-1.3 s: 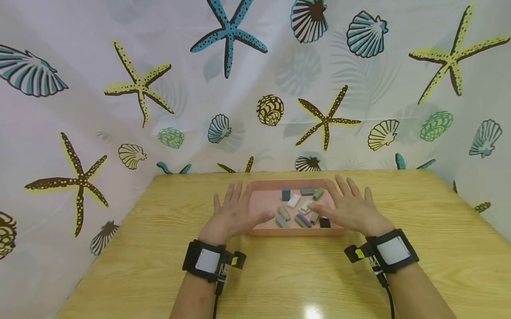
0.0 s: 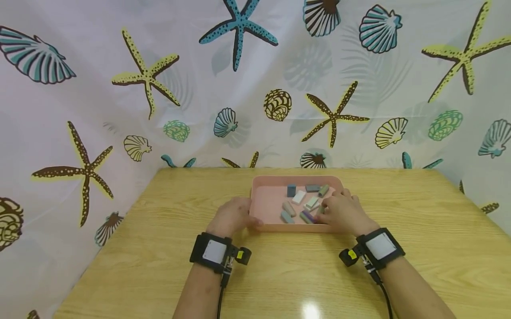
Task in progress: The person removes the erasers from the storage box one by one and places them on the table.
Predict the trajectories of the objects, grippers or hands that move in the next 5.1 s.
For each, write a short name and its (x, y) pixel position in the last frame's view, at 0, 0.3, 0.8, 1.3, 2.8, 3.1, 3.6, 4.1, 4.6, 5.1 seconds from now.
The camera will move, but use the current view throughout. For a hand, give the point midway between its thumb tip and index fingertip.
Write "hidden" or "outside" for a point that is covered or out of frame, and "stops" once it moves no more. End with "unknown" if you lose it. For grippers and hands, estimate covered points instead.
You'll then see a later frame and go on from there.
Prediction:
olive green eraser: (319, 212) (320, 209) (306, 207) (280, 232) (273, 253) stops
pale mint eraser: (311, 202) (311, 202) (311, 202) (311, 202) hidden hidden hidden (315, 199) (314, 202) (299, 215)
right hand: (319, 213) (318, 209) (304, 209) (278, 231) (285, 219) (299, 202) (309, 204) (309, 205) (304, 204) (297, 216)

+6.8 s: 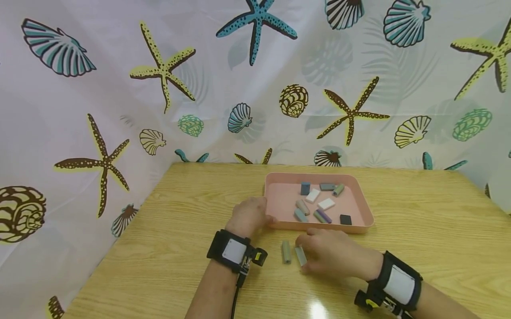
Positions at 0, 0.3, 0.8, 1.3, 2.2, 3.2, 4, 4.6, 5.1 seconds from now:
purple and green eraser: (323, 216) (323, 216) (323, 216) (323, 216) (320, 216) (320, 209) (315, 234) (317, 255) (317, 258)
right hand: (299, 252) (309, 234) (327, 215) (328, 209) (321, 211) (319, 209) (313, 234) (314, 252) (315, 254)

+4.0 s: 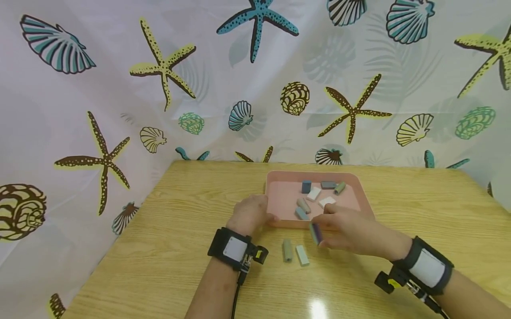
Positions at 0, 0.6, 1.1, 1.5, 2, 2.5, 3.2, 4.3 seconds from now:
purple and green eraser: (316, 233) (317, 253) stops
black eraser: (346, 217) (346, 217) (346, 217) (346, 217) (346, 217) (346, 217) (347, 216) (345, 206)
right hand: (314, 232) (315, 250) (316, 253) (320, 240) (335, 213) (343, 211) (341, 214) (338, 208)

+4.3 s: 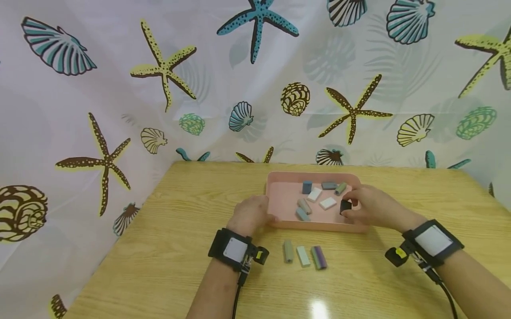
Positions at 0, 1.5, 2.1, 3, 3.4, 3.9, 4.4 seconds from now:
black eraser: (346, 206) (337, 259) stops
right hand: (339, 209) (333, 256) (324, 242) (308, 211) (302, 210) stops

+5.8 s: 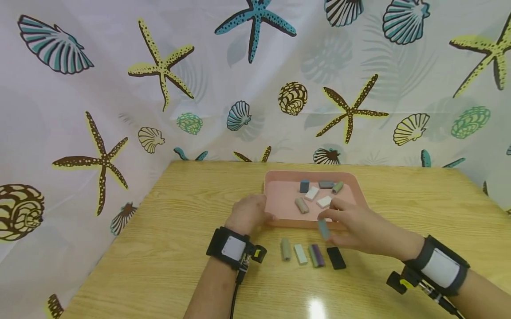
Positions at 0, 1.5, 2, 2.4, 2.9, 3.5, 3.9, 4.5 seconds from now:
light blue-gray eraser: (324, 229) (352, 255) stops
right hand: (321, 227) (345, 252) (337, 232) (325, 211) (312, 202) (301, 202) (300, 201) (308, 204)

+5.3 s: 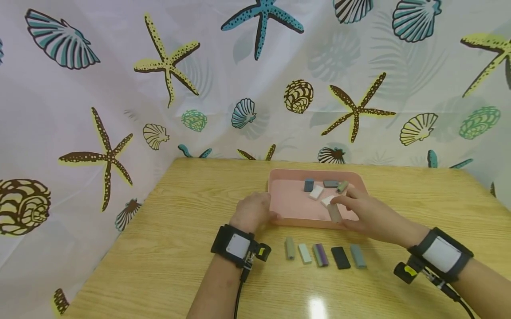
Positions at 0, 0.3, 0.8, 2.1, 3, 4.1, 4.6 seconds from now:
tan eraser: (335, 213) (347, 226) (363, 247) (371, 258) stops
right hand: (333, 212) (345, 224) (356, 238) (361, 229) (338, 199) (327, 201) (329, 199)

